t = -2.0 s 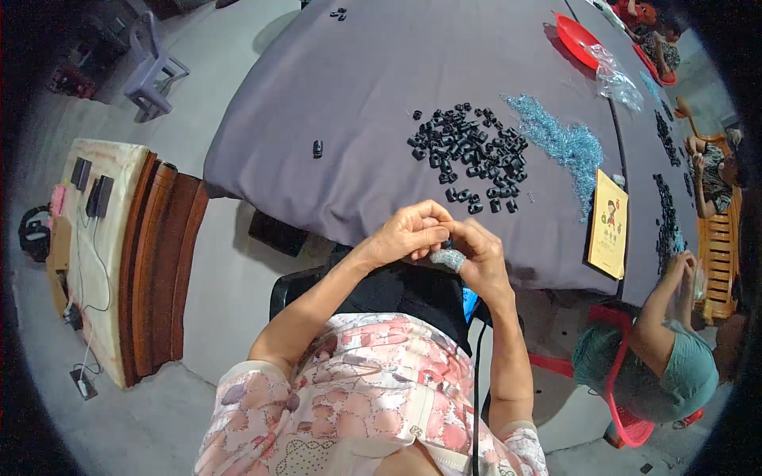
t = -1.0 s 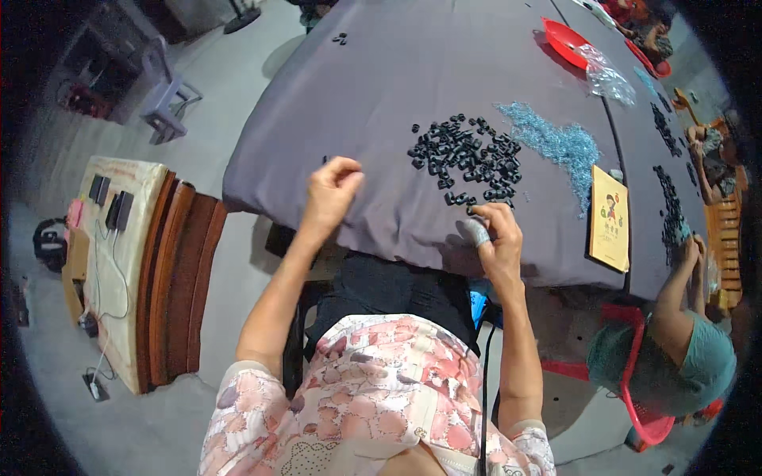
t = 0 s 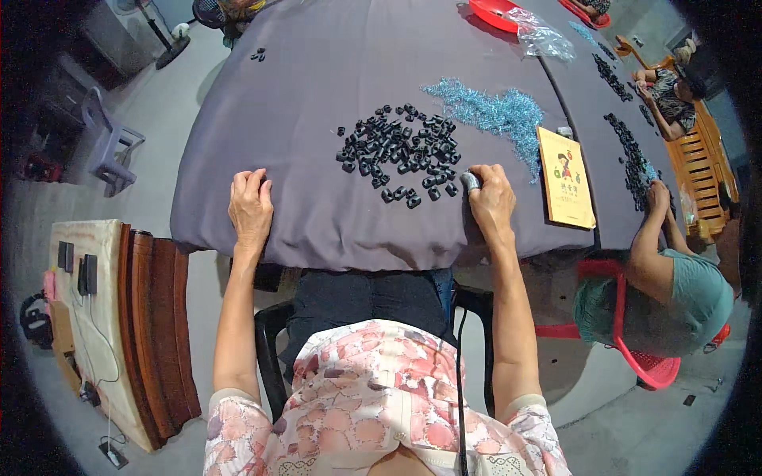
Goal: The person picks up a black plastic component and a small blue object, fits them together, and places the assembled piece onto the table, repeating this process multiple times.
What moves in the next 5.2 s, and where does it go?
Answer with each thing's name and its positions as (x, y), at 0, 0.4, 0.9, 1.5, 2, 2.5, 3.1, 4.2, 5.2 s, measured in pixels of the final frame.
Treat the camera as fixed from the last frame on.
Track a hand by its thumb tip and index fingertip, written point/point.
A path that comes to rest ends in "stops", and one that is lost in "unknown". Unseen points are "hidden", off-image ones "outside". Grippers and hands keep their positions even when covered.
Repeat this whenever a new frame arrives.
black plastic component: hidden hidden hidden (385, 168) (377, 196) (388, 206) (358, 198) (362, 204) (363, 205)
left hand: (267, 183)/(263, 171) (268, 181)/(266, 171) (403, 170)/(400, 164) (381, 172)/(381, 167) (374, 202)/(376, 193) (383, 210)/(386, 201) (355, 202)/(359, 195) (358, 210)/(362, 202) (360, 212)/(363, 204)
right hand: (476, 178)/(476, 172) (473, 179)/(475, 175) (475, 185)/(473, 175) (476, 183)/(473, 172) (414, 205)/(409, 193) (409, 214)/(399, 201) (387, 230)/(371, 203) (414, 152)/(430, 126) (454, 105)/(447, 100)

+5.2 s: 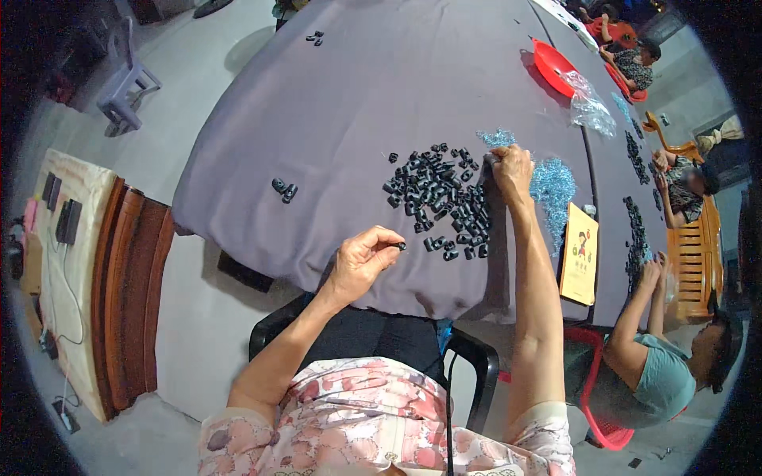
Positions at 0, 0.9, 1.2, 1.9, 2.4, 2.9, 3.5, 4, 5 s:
right hand: (500, 158)/(494, 150) (437, 254)/(434, 244) (510, 235)/(511, 228) (410, 158)/(403, 152) (407, 171)/(402, 159) (413, 239)/(412, 230) (408, 245)/(409, 239) (406, 250)/(413, 246) (402, 256)/(410, 255)

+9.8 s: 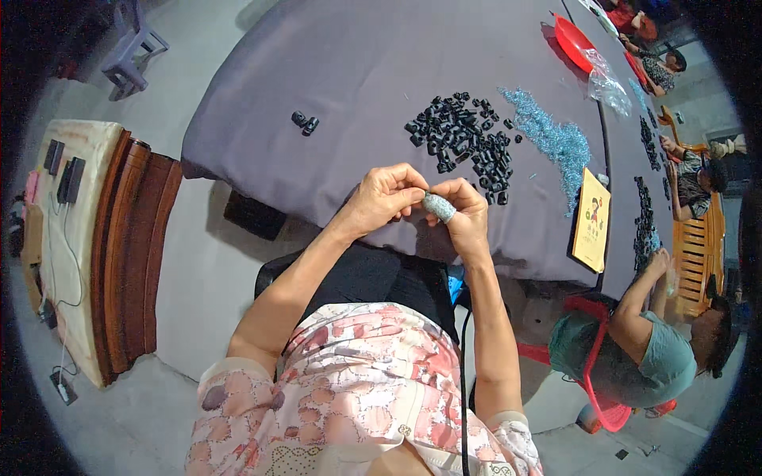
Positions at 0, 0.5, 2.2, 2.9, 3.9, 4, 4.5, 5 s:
black plastic component: (426, 194) (429, 199) (427, 198) (425, 200) (417, 200) (406, 191) (361, 155) (320, 125)
left hand: (421, 192)/(424, 191) (424, 199)/(426, 198) (424, 186)/(427, 184) (424, 187)/(430, 181) (412, 182)/(414, 168) (403, 175)/(403, 164) (329, 130)/(328, 125) (330, 126)/(324, 117)
right hand: (430, 198)/(432, 194) (426, 203)/(434, 201) (414, 205)/(422, 184) (413, 208)/(424, 186) (412, 206)/(419, 174) (416, 209)/(421, 179) (531, 193)/(531, 171) (530, 184)/(532, 172)

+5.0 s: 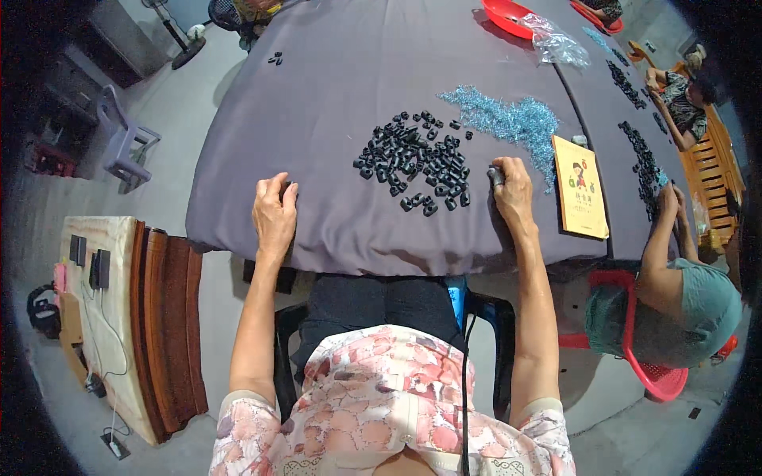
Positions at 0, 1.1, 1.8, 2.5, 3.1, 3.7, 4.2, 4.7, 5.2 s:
left hand: (293, 185)/(287, 178) (417, 193)/(417, 188) (361, 216)/(367, 202) (365, 217)/(365, 207) (369, 218)/(370, 211) (371, 219)/(373, 209) (373, 220)/(378, 212) (367, 220)/(371, 221) (365, 206)/(371, 201)
right hand: (500, 174)/(497, 162) (501, 177)/(500, 167) (501, 171)/(502, 167) (445, 210)/(443, 199) (400, 234)/(388, 221) (396, 235)/(385, 223) (389, 234)/(387, 226) (376, 231)/(382, 225) (408, 235)/(408, 223)

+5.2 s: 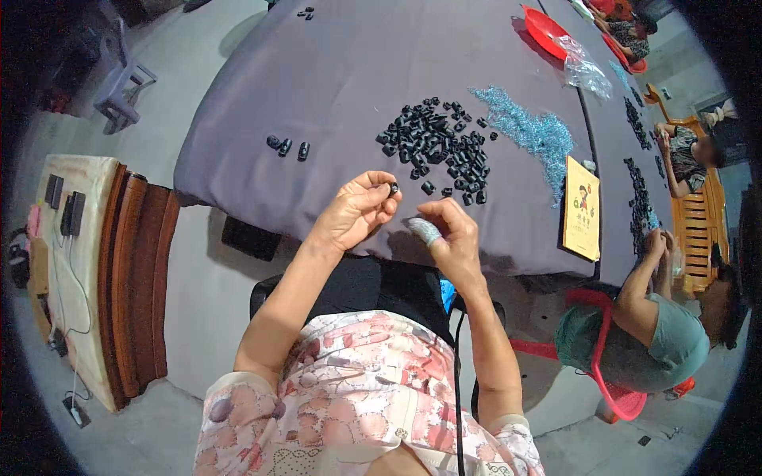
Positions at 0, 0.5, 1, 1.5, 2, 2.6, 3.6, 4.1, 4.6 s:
black plastic component: (393, 188) (387, 187) (393, 189) (396, 190) (400, 191) (409, 197) (409, 206) (409, 207) (411, 212)
left hand: (386, 185)/(392, 180) (376, 184)/(384, 179) (385, 187)/(390, 180) (390, 190)/(394, 182) (393, 192)/(397, 183) (403, 197)/(406, 192) (404, 204)/(407, 203) (403, 205)/(406, 205) (406, 212)/(408, 212)
right hand: (422, 223)/(424, 211) (481, 207)/(475, 193) (428, 188)/(422, 172) (432, 184)/(429, 171) (427, 191)/(423, 185) (420, 202)/(417, 195) (417, 210)/(419, 207) (414, 209)/(418, 207) (412, 215)/(420, 216)

